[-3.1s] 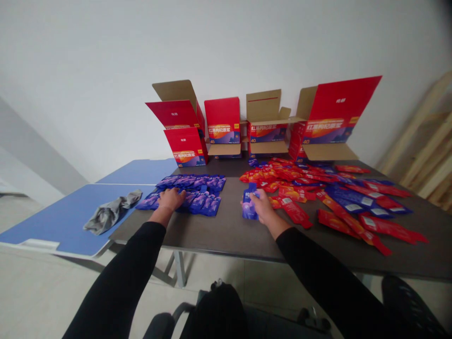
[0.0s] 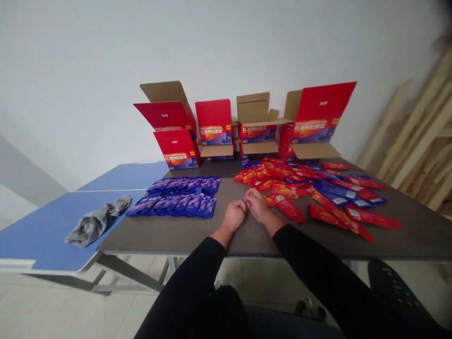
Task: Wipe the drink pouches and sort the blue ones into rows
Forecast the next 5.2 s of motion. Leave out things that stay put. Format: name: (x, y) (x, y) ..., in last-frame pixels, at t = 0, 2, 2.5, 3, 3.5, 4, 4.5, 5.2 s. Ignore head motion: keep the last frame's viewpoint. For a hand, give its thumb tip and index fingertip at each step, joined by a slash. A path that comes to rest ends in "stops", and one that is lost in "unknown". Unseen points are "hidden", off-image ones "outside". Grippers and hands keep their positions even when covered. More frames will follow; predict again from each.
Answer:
blue drink pouch: hidden (274, 174) (231, 184) (229, 192) (186, 181) (154, 194) (135, 209) (138, 207)
blue drink pouch: hidden (284, 177) (240, 187) (248, 186) (243, 189) stops
left hand: (242, 212)/(244, 213) (246, 202)/(249, 202) (239, 192)/(233, 185) (239, 193)/(227, 186) (192, 180)/(184, 175) (161, 197)/(152, 198) (166, 200)/(157, 200) (225, 199)/(225, 191)
right hand: (246, 198)/(248, 196) (275, 184)/(277, 177) (237, 189)/(237, 190) (251, 186)/(248, 189) (246, 187)/(244, 191) stops

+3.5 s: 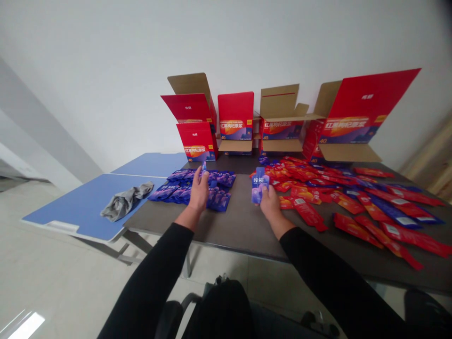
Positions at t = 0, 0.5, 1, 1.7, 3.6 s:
blue drink pouch: (203, 172) (173, 183) (157, 194) (159, 193) hidden
blue drink pouch: (259, 186) (258, 186) (258, 185) (258, 184) (162, 191)
left hand: (209, 173)/(202, 167) (179, 186)/(171, 186) (183, 189)/(175, 188) (240, 195)/(240, 187) (190, 189)/(179, 189)
right hand: (263, 185)/(260, 189) (262, 186)/(258, 188) (262, 186)/(258, 188) (261, 185)/(259, 192) (257, 190)/(252, 195)

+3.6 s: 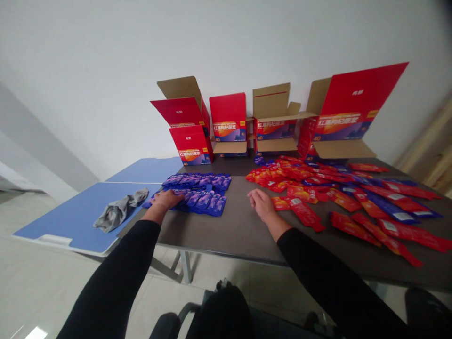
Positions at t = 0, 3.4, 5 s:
left hand: (185, 194)/(174, 195) (268, 212)/(256, 186) (259, 206)/(257, 190)
right hand: (252, 192)/(248, 197) (314, 186)/(314, 192) (331, 178)/(326, 177)

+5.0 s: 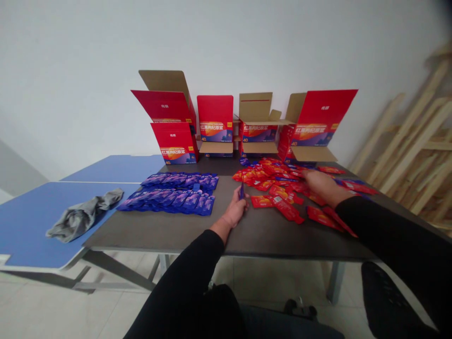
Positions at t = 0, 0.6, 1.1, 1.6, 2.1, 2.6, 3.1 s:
blue drink pouch: hidden (258, 186) (237, 197) stops
left hand: (247, 204)/(245, 189) (249, 194)/(246, 192) (244, 196)/(243, 194) (246, 202)/(242, 191) (247, 203)/(243, 192) (246, 202)/(243, 191) (247, 197)/(244, 193)
right hand: (306, 178)/(302, 177) (269, 187)/(264, 178) (251, 204)/(244, 201) unknown

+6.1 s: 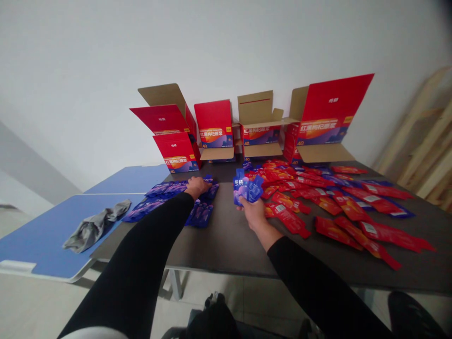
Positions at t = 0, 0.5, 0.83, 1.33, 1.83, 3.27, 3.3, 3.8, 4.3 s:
blue drink pouch: (240, 187) (240, 188) (240, 188) (240, 187) (241, 184) (202, 186) stops
blue drink pouch: (254, 189) (253, 190) (254, 189) (254, 189) hidden (248, 190) (248, 190) (248, 190) (244, 189)
left hand: (213, 185)/(202, 183) (217, 189)/(207, 185) (218, 189)/(205, 185) (219, 187)/(206, 183) (247, 192)/(238, 190) (209, 184)/(195, 184) (209, 184)/(195, 184) (208, 182)/(196, 183) (245, 199)/(238, 189)

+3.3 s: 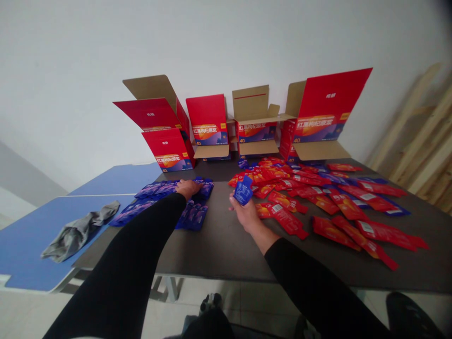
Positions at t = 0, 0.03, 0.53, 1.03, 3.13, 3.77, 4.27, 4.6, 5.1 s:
blue drink pouch: (244, 190) (244, 190) (244, 190) (240, 189) (179, 184) stops
left hand: (203, 183)/(189, 184) (203, 183)/(189, 184) (202, 182)/(190, 183) (241, 199)/(233, 189) (184, 184)/(174, 185) (182, 186)/(176, 186) (186, 186)/(176, 185) (185, 187)/(173, 185) (184, 184)/(176, 182)
right hand: (230, 198)/(232, 194) (230, 198)/(232, 194) (231, 197)/(233, 194) (233, 199)/(236, 192) (230, 211)/(223, 204) stops

